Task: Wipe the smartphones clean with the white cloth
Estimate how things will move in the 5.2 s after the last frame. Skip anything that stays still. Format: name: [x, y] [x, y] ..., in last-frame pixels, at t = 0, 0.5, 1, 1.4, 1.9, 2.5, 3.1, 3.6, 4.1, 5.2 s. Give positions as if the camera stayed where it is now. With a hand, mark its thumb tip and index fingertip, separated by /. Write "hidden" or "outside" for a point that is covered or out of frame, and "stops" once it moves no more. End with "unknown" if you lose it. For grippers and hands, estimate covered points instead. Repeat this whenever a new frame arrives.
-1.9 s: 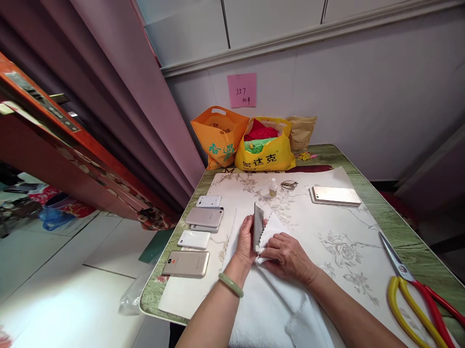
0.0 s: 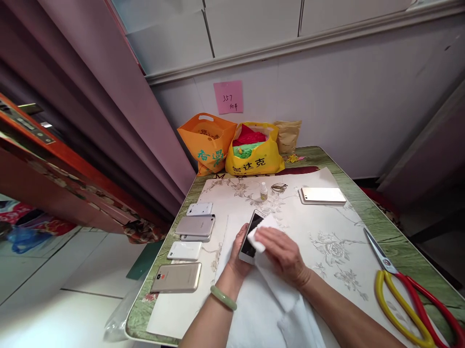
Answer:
gold smartphone with ring holder: [253, 237] [253, 240] [254, 239] [265, 236] [264, 245] [263, 245] [263, 246] [264, 243] [255, 238] [255, 239]
white cloth: [275, 302] [276, 300] [275, 301] [269, 299] [266, 296] [269, 293] [271, 296] [269, 293] [268, 292] [265, 294]
left hand: [249, 225]/[256, 228] [251, 227]/[255, 225] [249, 228]/[253, 229] [275, 243]/[265, 233] [271, 248]/[270, 244] [266, 243]/[267, 242] [267, 244]/[267, 243] [265, 234]/[266, 243] [257, 233]/[258, 238] [255, 233]/[256, 228]
right hand: [265, 248]/[255, 236] [267, 239]/[257, 225] [285, 221]/[281, 219] [294, 217]/[287, 215] [274, 232]/[267, 228] [280, 241]/[268, 235] [282, 246]/[271, 236] [283, 233]/[274, 228] [277, 223]/[270, 221] [274, 259]/[263, 243]

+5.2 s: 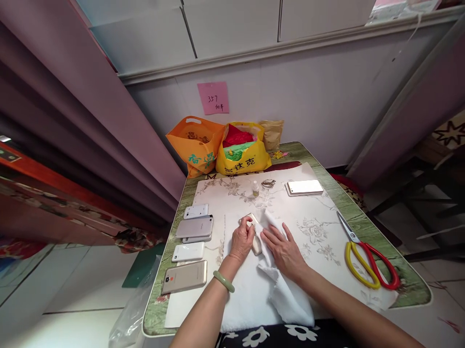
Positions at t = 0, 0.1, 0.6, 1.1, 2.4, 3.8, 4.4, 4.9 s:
left hand: [252, 228]/[253, 223] [253, 227]/[254, 224] [251, 228]/[254, 225] [252, 231]/[255, 232] [253, 232]/[251, 240] stops
right hand: [271, 247]/[260, 236] [273, 257]/[260, 246] [267, 255]/[256, 244] [270, 248]/[267, 241] [264, 257]/[255, 251] [259, 229]/[251, 226] [261, 235]/[251, 228] [258, 228]/[249, 218]

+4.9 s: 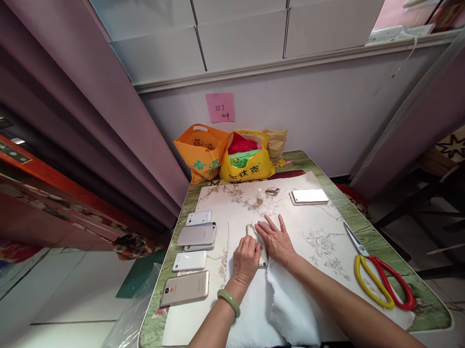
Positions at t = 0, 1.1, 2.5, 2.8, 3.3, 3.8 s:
right hand: [263, 238]/[253, 226] [275, 260]/[262, 249] [256, 234]/[248, 230] [266, 237]/[255, 227] [270, 246]/[258, 236] [271, 244]/[259, 233]

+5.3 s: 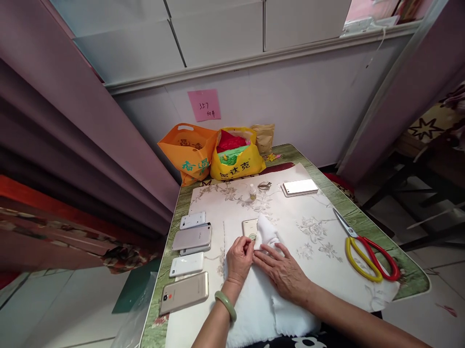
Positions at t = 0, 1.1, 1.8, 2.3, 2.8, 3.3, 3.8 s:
right hand: [268, 269]/[251, 256] [268, 238]/[255, 229] [259, 232]/[248, 225] [259, 229]/[249, 221] [258, 230]/[249, 221] [268, 244]/[256, 237] [252, 235]/[242, 228]

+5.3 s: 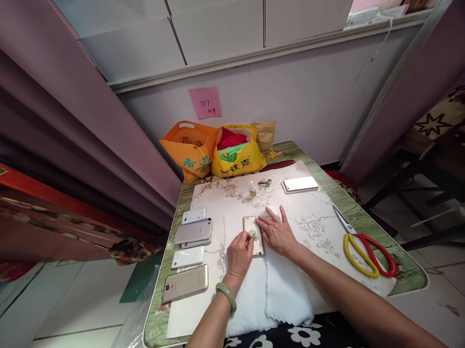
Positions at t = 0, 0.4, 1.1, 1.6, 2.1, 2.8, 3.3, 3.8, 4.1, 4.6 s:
left hand: [250, 239]/[251, 242] [250, 239]/[251, 242] [251, 239]/[251, 242] [248, 236]/[254, 235] [246, 238]/[255, 236] [244, 234]/[251, 229] [244, 236]/[251, 232] [242, 237]/[244, 232] [233, 239]/[239, 230] [235, 240]/[241, 233]
right hand: [263, 229]/[254, 221] [271, 256]/[258, 244] [267, 227]/[255, 219] [270, 226]/[265, 220] [275, 225]/[272, 223] [273, 233]/[263, 223] [274, 234]/[266, 231] [266, 228]/[262, 220] [263, 249]/[257, 242] [251, 253]/[252, 231]

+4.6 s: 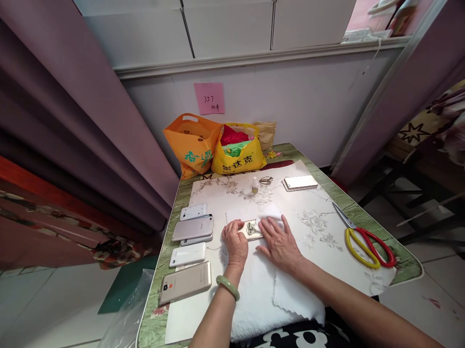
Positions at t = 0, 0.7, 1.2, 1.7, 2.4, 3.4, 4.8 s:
left hand: [239, 234]/[245, 228] [251, 229]/[250, 230] [250, 224]/[254, 225] [256, 221]/[257, 221] [255, 231]/[257, 220] stops
right hand: [257, 247]/[257, 226] [259, 240]/[261, 221] [278, 228]/[276, 219] [285, 226]/[281, 218] [270, 249]/[265, 239] [274, 239]/[261, 229] [278, 249]/[265, 238]

